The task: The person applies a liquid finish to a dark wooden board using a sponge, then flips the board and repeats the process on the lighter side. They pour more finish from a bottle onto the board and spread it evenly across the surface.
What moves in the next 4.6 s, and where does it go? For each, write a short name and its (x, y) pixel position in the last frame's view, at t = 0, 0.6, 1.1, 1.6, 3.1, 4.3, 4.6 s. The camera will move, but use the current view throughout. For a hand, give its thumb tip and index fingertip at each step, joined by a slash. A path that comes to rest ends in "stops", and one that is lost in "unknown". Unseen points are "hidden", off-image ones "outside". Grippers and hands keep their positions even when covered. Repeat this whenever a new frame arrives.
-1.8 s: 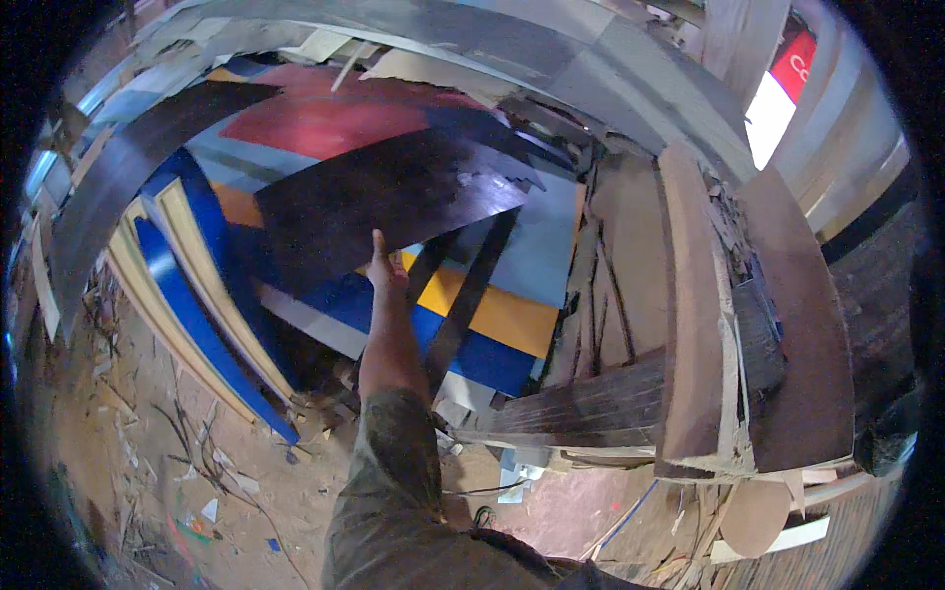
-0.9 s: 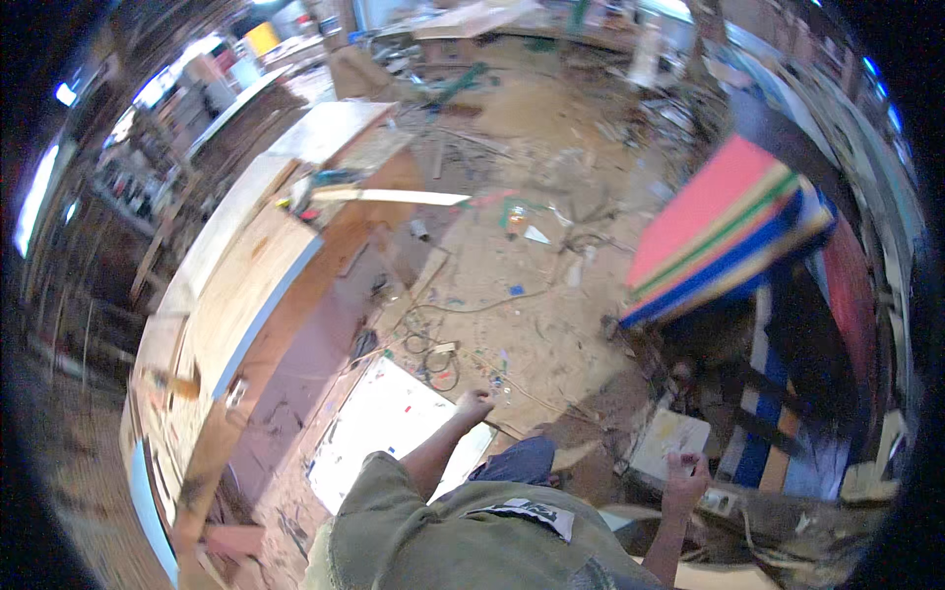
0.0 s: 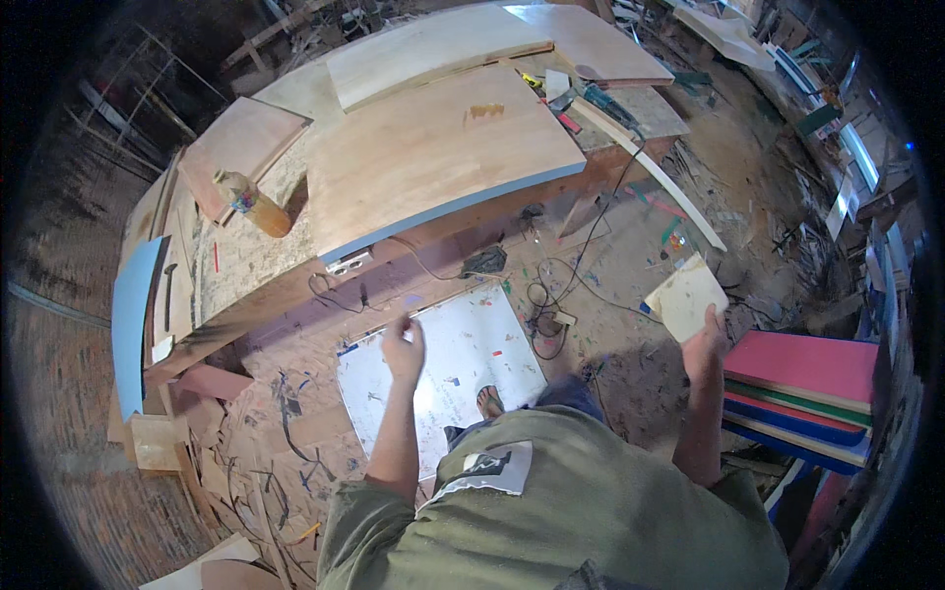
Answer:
cream square spreader: (687, 298) (527, 109) (478, 79) (503, 75) (514, 99) (514, 97) (520, 92)
yellow tape measure: (532, 83) (532, 83) (532, 83) (532, 83) (532, 83) (552, 71) (542, 69)
left hand: (414, 323)/(406, 315) (376, 181)/(352, 181) (394, 173)/(368, 173) (395, 172)/(368, 171) (483, 68)/(478, 65) (555, 76)/(553, 63) (493, 32)/(477, 26)
right hand: (712, 306)/(698, 296) (532, 115)/(539, 93) (484, 83)/(477, 69) (506, 75)/(508, 57) (518, 104)/(530, 93) (516, 103)/(522, 93) (522, 96)/(535, 86)

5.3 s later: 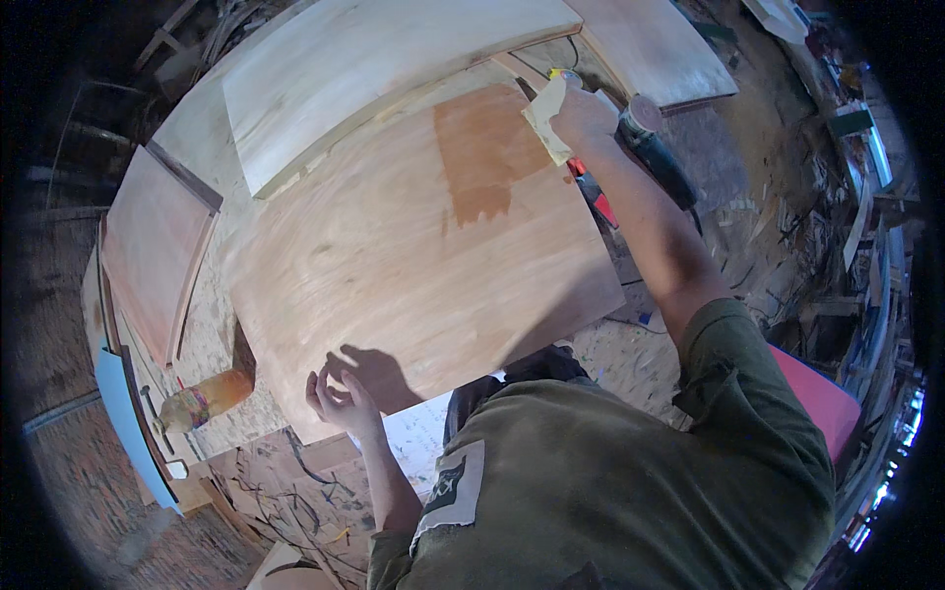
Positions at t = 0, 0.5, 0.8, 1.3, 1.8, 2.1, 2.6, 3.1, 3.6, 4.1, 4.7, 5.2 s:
cream square spreader: (549, 118) (519, 83) (512, 83) (427, 177) (420, 119) (385, 157) (524, 161) (594, 220) (630, 236) (632, 231) (619, 241) (591, 261)
bottle of amber liquid: (204, 401) (204, 401) (204, 401) (204, 401) (204, 401) (204, 401) (191, 408) (210, 337) (310, 261) (324, 260) (322, 258) (298, 272)
left hand: (344, 373)/(326, 369) (349, 376)/(327, 368) (359, 385)/(336, 378) (374, 395)/(349, 387) (382, 393)/(358, 388) (328, 427)/(311, 433) (225, 380)/(198, 397) (237, 347)/(210, 305) (301, 270)/(310, 228) (310, 270)/(320, 230) (310, 263)/(321, 226) (287, 278)/(295, 246)
right hand: (557, 116)/(573, 86) (524, 82)/(532, 50) (518, 82)/(518, 51) (433, 181)/(413, 145) (425, 116)/(403, 89) (398, 154)/(384, 109) (524, 158)/(553, 125) (593, 223)/(629, 199) (632, 238)/(655, 221) (632, 232)/(652, 215) (619, 242)/(645, 224) (591, 262)/(619, 242)

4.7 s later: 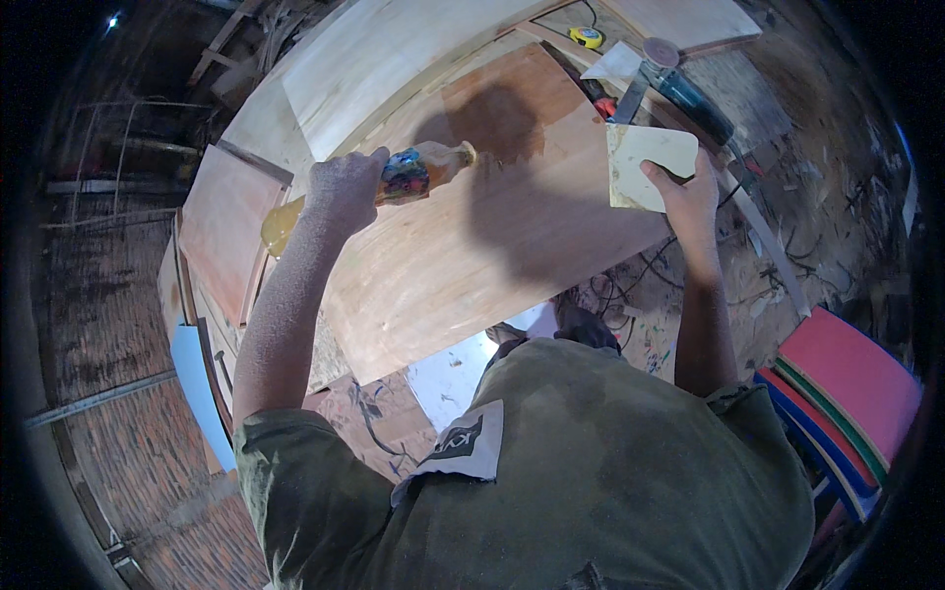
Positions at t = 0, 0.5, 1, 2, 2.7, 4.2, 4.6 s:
cream square spreader: (650, 167) (623, 185) (419, 251) (498, 172) (414, 95) (375, 155) (373, 210)
bottle of amber liquid: (372, 186) (355, 201) (299, 309) (276, 344) (278, 354) stops
left hand: (366, 198)/(374, 167) (347, 214)/(354, 186) (301, 328)/(291, 299) (292, 335)/(271, 339) (305, 357)/(277, 376) (488, 441)/(490, 451) (482, 429)/(485, 438)
right hand: (648, 165)/(674, 149) (621, 184)/(648, 166) (411, 254)/(421, 215) (510, 178)/(490, 152) (423, 98)/(400, 76) (380, 150)/(358, 138) (374, 201)/(353, 191)

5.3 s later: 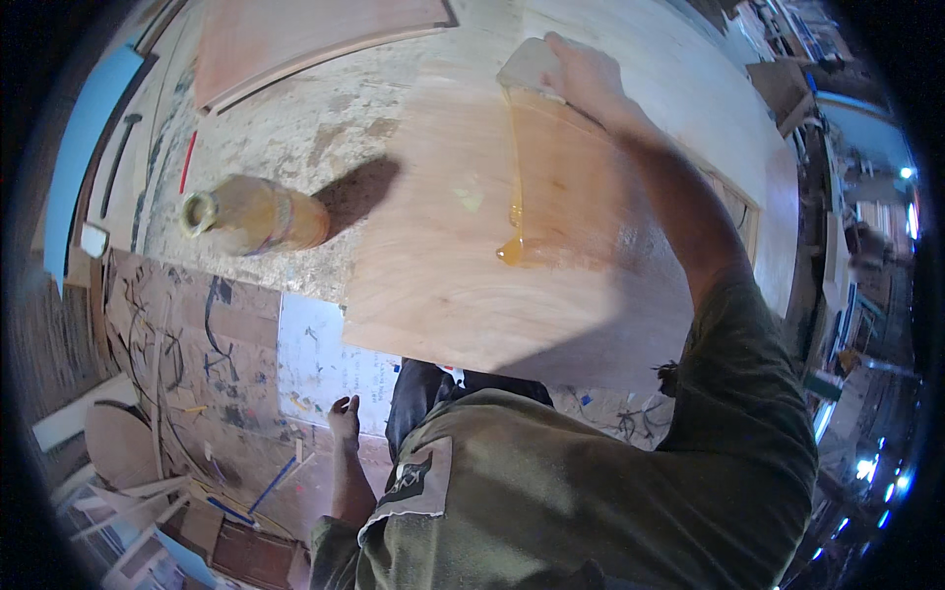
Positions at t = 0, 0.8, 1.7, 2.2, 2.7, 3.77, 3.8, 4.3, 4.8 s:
cream square spreader: (532, 68) (497, 55) (447, 37) (479, 185) (366, 144) (446, 76) (451, 67) (505, 57) (460, 184)
left hand: (355, 398)/(349, 399) (363, 402)/(357, 404) (360, 407)/(352, 409) (353, 401)/(345, 402) (361, 407)/(355, 409) (346, 402)/(341, 405) (346, 402)/(340, 405) (342, 401)/(337, 404) (342, 381)/(335, 382)
right hand: (545, 79)/(547, 45) (511, 60)/(511, 34) (460, 42)/(460, 9) (504, 168)/(504, 155) (385, 130)/(382, 115) (459, 79)/(456, 46) (463, 69)/(461, 36) (512, 68)/(529, 26) (480, 191)/(473, 151)

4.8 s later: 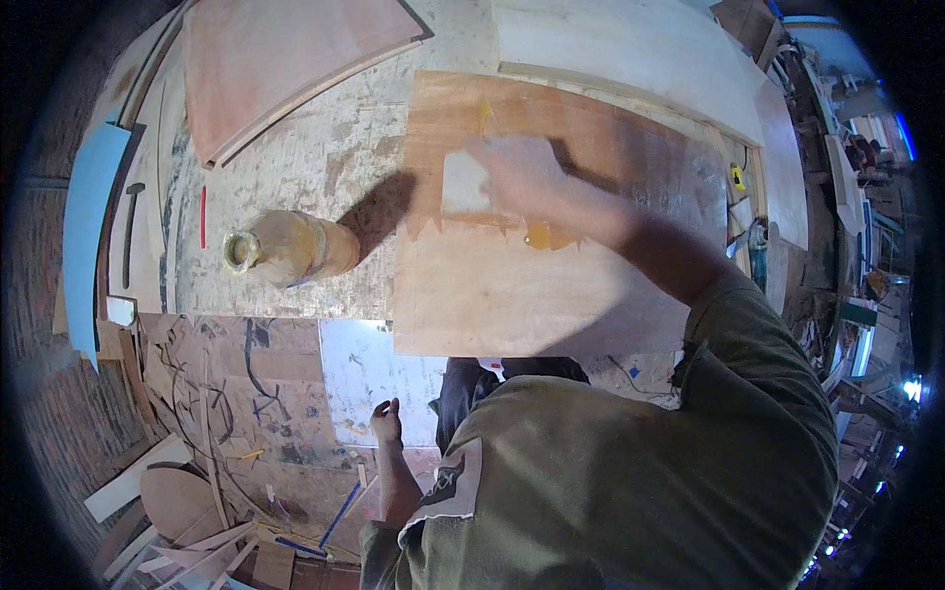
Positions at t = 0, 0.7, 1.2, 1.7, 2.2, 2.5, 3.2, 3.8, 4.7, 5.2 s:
cream square spreader: (472, 184) (547, 154) (516, 130) (592, 102) (546, 162) (597, 85) (594, 195) (662, 151) (693, 115) (662, 200)
left hand: (396, 400)/(389, 402) (412, 417)/(405, 421) (425, 401)/(415, 403) (451, 435)/(443, 439) (442, 392)/(430, 394) (444, 414)/(433, 417) (439, 391)/(425, 392) (452, 401)/(440, 403) (439, 407)/(426, 409) (432, 374)/(419, 375)
right hand: (493, 187)/(477, 151) (559, 156)/(555, 106) (533, 131)/(518, 101) (601, 104)/(606, 66) (560, 172)/(555, 139) (607, 84)/(603, 58) (612, 194)/(602, 164) (670, 156)/(676, 120) (705, 120)/(705, 98) (677, 199)/(679, 172)

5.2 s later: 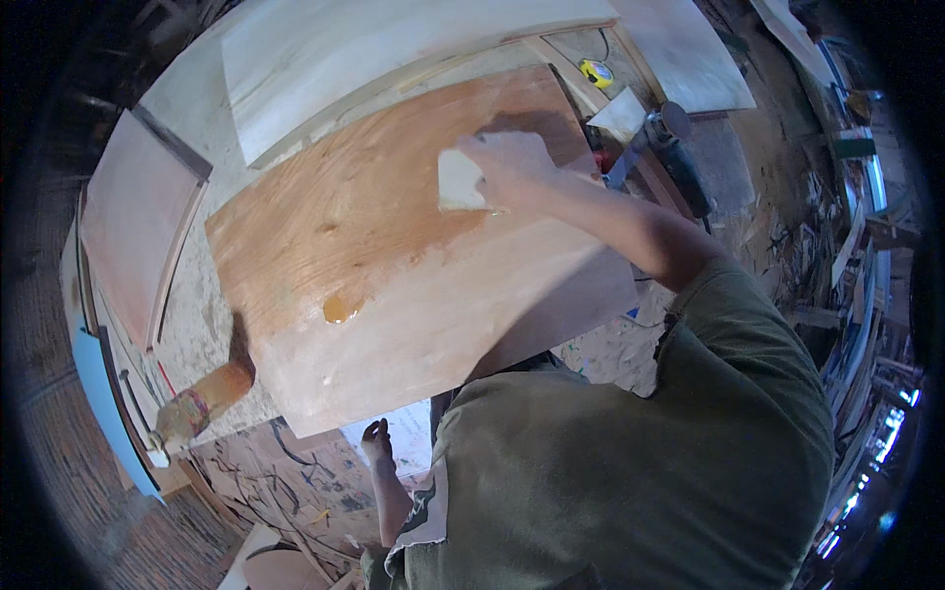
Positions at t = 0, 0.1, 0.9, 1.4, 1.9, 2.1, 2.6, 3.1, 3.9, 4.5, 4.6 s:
cream square spreader: (465, 180) (474, 126) (538, 94) (539, 114) (594, 103) (569, 162) (667, 240) (598, 202) (556, 161) (588, 172) (572, 159)
left hand: (383, 419)/(378, 420) (376, 414)/(374, 415) (387, 417)/(381, 420) (373, 409)/(368, 409) (386, 417)/(381, 419) (380, 414)/(377, 415) (385, 405)/(380, 402) (392, 406)/(388, 404) (450, 424)/(445, 422) (477, 440)/(474, 441) (474, 440)/(470, 440)
right hand: (486, 166)/(470, 133) (490, 126)/(479, 97) (556, 91)/(569, 63) (552, 116)/(568, 86) (602, 104)/(625, 84) (572, 160)/(579, 141) (682, 251)/(706, 226) (630, 219)/(621, 192) (596, 163)/(560, 157) (631, 164)/(603, 164) (611, 154)/(585, 147)

